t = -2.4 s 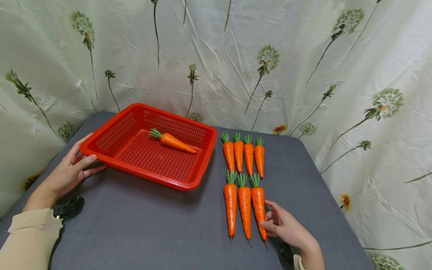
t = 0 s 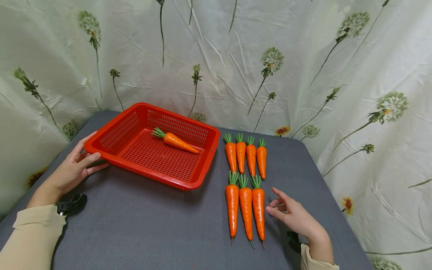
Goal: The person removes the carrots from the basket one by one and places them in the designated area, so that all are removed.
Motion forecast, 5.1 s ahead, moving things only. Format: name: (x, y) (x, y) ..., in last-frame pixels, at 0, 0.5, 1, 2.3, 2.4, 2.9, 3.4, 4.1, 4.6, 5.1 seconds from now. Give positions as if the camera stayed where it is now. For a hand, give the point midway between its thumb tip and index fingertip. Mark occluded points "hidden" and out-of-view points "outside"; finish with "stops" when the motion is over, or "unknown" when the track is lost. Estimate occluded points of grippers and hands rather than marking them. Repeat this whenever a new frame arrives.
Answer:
right hand: (267, 200) (262, 185) (244, 171) (194, 133) (191, 132) (179, 133) (175, 137) (174, 143) stops

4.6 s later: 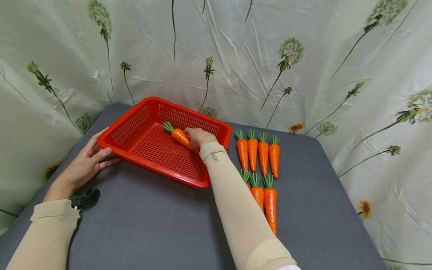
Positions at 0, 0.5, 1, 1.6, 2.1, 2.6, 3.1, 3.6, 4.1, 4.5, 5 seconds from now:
orange carrot with green top: (184, 140) (184, 139) (184, 139) (183, 138) (187, 128) (190, 124) (197, 125) (205, 128) (216, 135) (225, 140) (236, 147)
right hand: (184, 140) (184, 141) (184, 140) (185, 137) (188, 131) (190, 126) (196, 127) (206, 130) (217, 138) (227, 144) (238, 151)

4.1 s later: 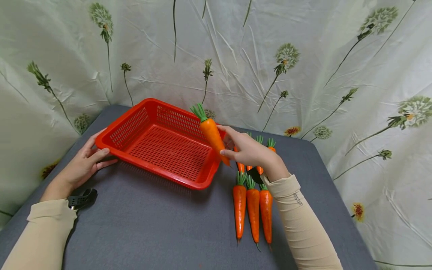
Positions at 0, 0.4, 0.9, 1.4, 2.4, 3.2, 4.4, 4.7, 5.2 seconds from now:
orange carrot with green top: (214, 137) (222, 142) (233, 149) (244, 158) (260, 169) (272, 177) (283, 196) (284, 202) (281, 207)
right hand: (215, 139) (224, 145) (235, 153) (247, 162) (262, 172) (274, 181) (284, 200) (285, 205) (283, 212)

